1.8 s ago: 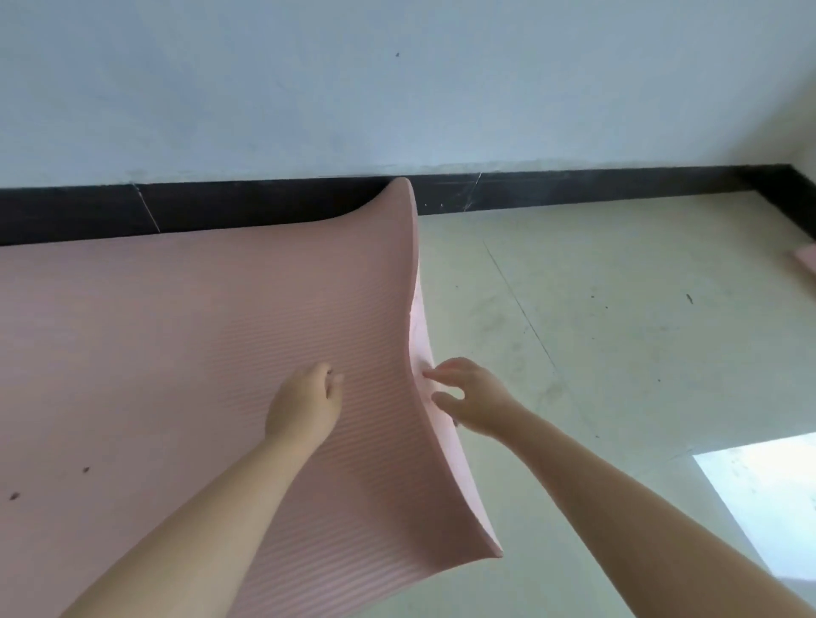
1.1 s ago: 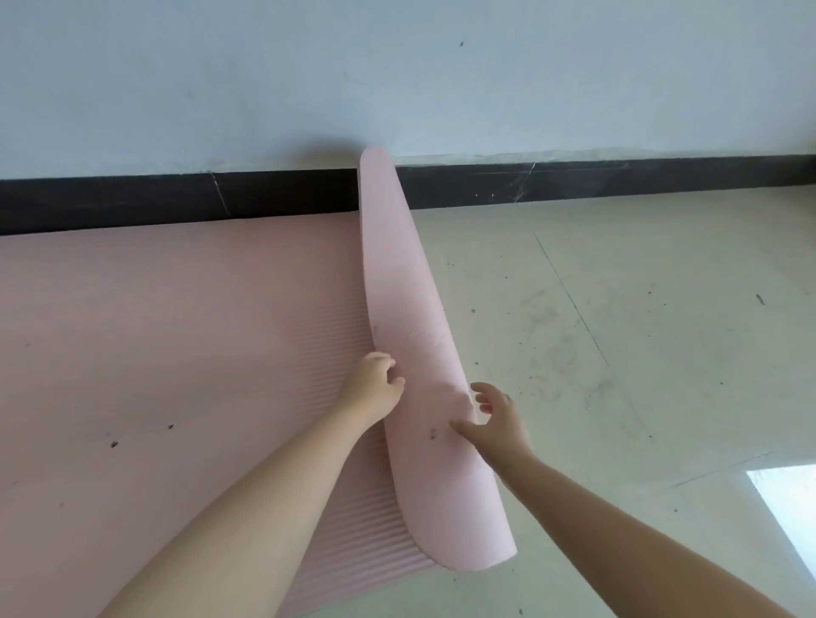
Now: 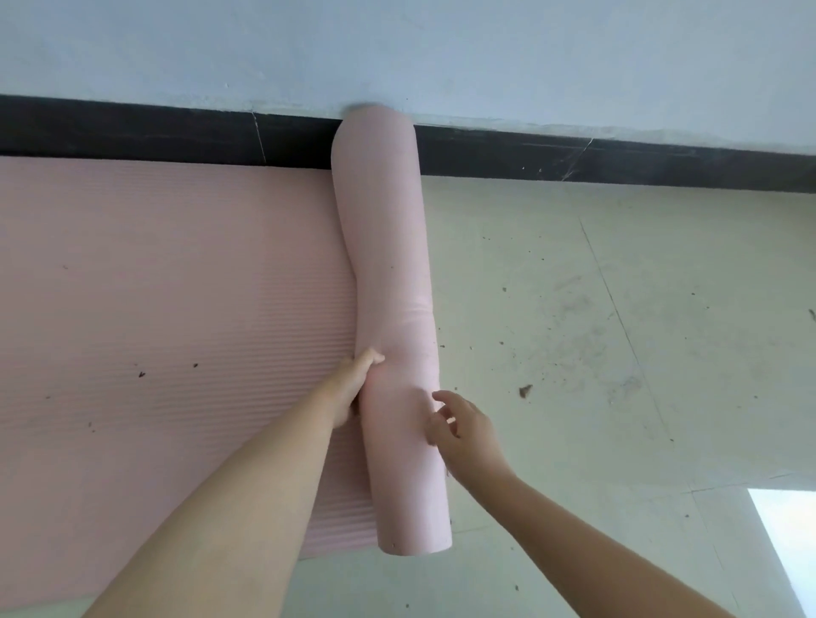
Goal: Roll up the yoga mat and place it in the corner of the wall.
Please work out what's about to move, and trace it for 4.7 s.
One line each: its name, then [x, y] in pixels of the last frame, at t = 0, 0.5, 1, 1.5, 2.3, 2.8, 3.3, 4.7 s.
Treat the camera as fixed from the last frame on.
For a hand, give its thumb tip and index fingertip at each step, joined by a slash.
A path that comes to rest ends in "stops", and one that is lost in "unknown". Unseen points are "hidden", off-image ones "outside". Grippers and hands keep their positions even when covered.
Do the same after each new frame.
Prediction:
pink yoga mat: [261, 338] [246, 329] [189, 338] [205, 340] [210, 347] [192, 343] [132, 349] outside
left hand: [387, 356]/[390, 367] [320, 373]/[317, 378] [261, 432]/[267, 417] [339, 392]/[300, 343] [322, 395]/[302, 405] [269, 398]/[274, 396] [265, 460]/[226, 396] [86, 565]/[105, 523]
right hand: [433, 414]/[430, 390] [375, 420]/[407, 395] [369, 409]/[338, 390] [404, 411]/[376, 392] [365, 425]/[373, 401] [370, 415]/[329, 395] [332, 391]/[309, 366] [222, 475]/[191, 398]

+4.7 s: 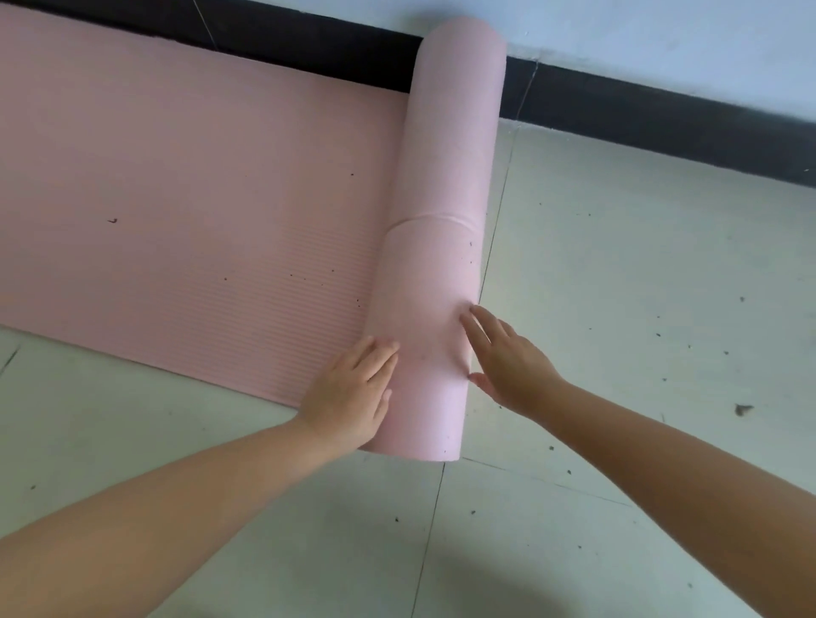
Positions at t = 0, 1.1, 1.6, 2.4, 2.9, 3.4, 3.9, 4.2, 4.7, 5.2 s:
pink yoga mat: [344, 236] [293, 229] [286, 228] [252, 214] [254, 201] [203, 191] [123, 170] [77, 165] [7, 150] outside
left hand: [386, 396]/[382, 374] [293, 424]/[318, 329] [339, 391]/[293, 313] [316, 385]/[248, 315] [267, 367]/[216, 309] [247, 340]/[164, 298] [99, 311]/[87, 295] [110, 317]/[42, 260] outside outside
right hand: [471, 372]/[464, 303] [385, 369]/[359, 319] [415, 377]/[382, 324] [314, 356]/[316, 297] [323, 345]/[289, 304] [274, 313]/[269, 288] [168, 282]/[172, 260] [104, 266]/[138, 248] [69, 321]/[37, 281] outside

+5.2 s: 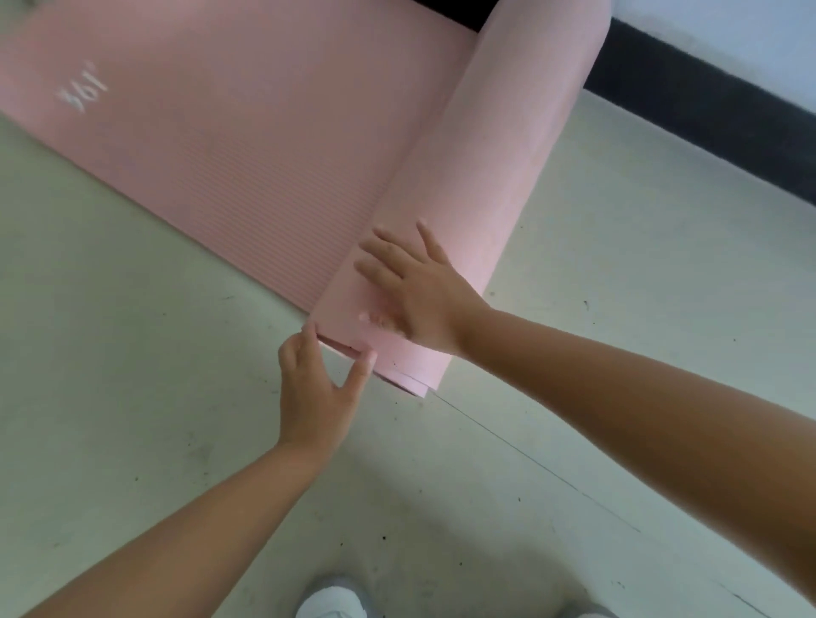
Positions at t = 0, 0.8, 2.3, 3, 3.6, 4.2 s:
pink yoga mat: [446, 185] [419, 143] [160, 3] outside outside outside
left hand: [373, 347]/[317, 312] [293, 292]/[281, 291] [15, 166]/[17, 141] outside outside outside
right hand: [366, 310]/[368, 261] [380, 313]/[342, 259] [59, 94]/[104, 96] [97, 131]/[21, 84] outside outside

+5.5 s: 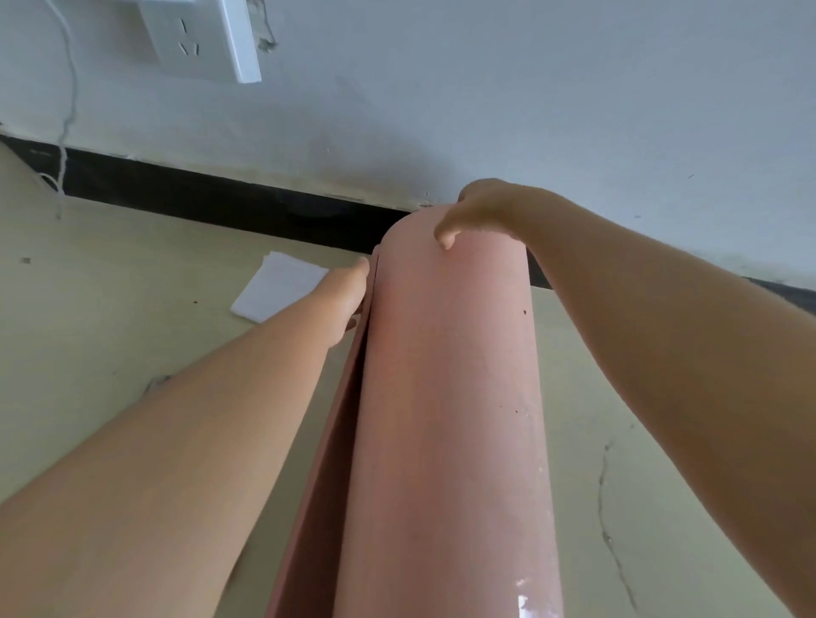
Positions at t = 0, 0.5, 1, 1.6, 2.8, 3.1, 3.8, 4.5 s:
pink yoga mat: [446, 433] [475, 413] hidden hidden hidden hidden hidden hidden
left hand: [364, 261]/[367, 286] [413, 228]/[419, 284] outside/[412, 197] unknown
right hand: [442, 243]/[457, 230] [486, 221]/[482, 208] unknown

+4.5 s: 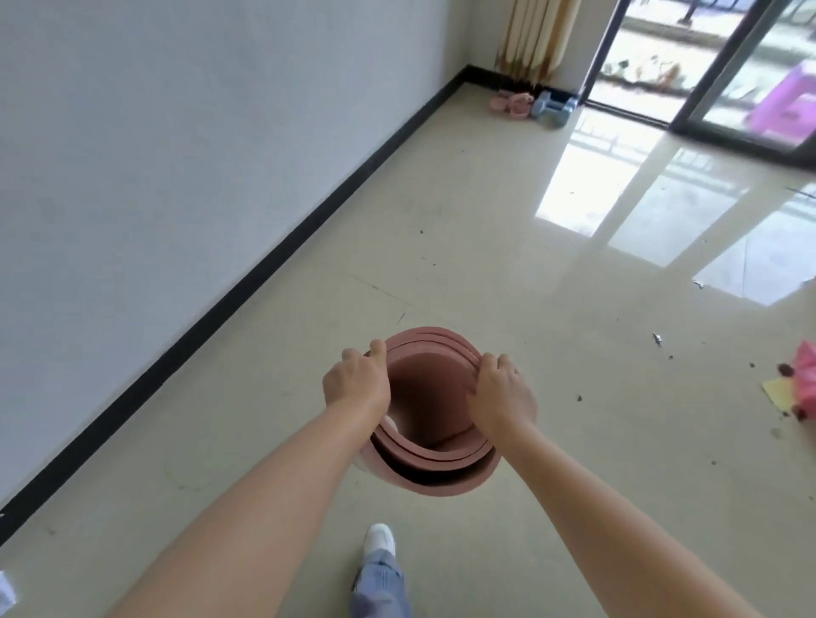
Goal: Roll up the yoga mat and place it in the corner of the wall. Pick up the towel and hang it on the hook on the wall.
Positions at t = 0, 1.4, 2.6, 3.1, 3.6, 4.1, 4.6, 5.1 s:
pink yoga mat: [427, 414] outside outside outside outside outside hidden hidden
left hand: [370, 369]/[370, 340] outside outside outside outside outside [560, 32]/[558, 48] [556, 133]/[558, 154]
right hand: [477, 384]/[482, 362] outside outside outside outside outside [541, 22]/[529, 33] [521, 123]/[511, 138]

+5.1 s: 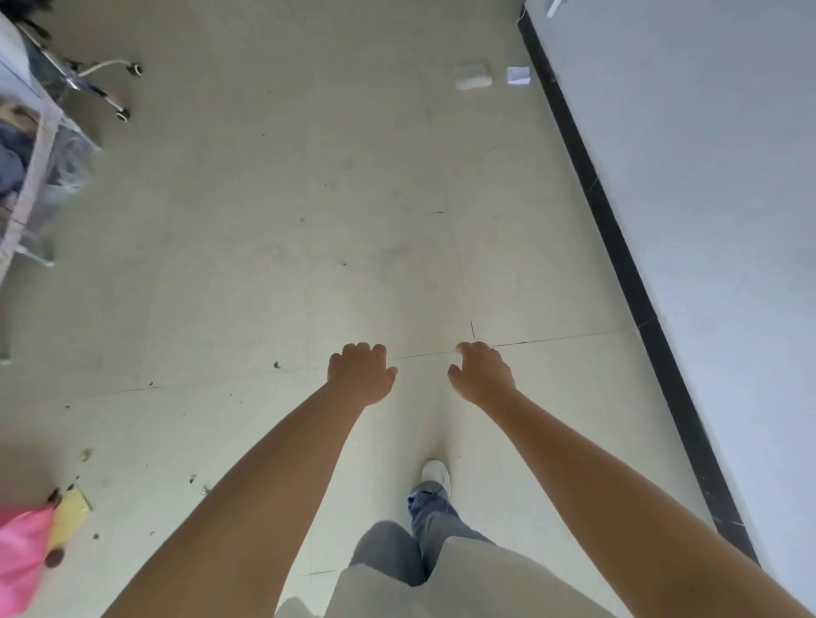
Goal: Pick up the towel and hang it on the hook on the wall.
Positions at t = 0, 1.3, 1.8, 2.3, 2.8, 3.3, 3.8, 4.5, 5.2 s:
beige towel: [473, 75] [473, 75] [473, 75] [473, 75] [473, 75] [473, 72] outside outside outside
left hand: [393, 363]/[376, 353] outside outside outside [455, 50]/[454, 53] [458, 59]/[456, 65] outside outside outside
right hand: [458, 364]/[459, 351] outside outside outside [458, 72]/[459, 80] [463, 74]/[457, 77] outside outside outside

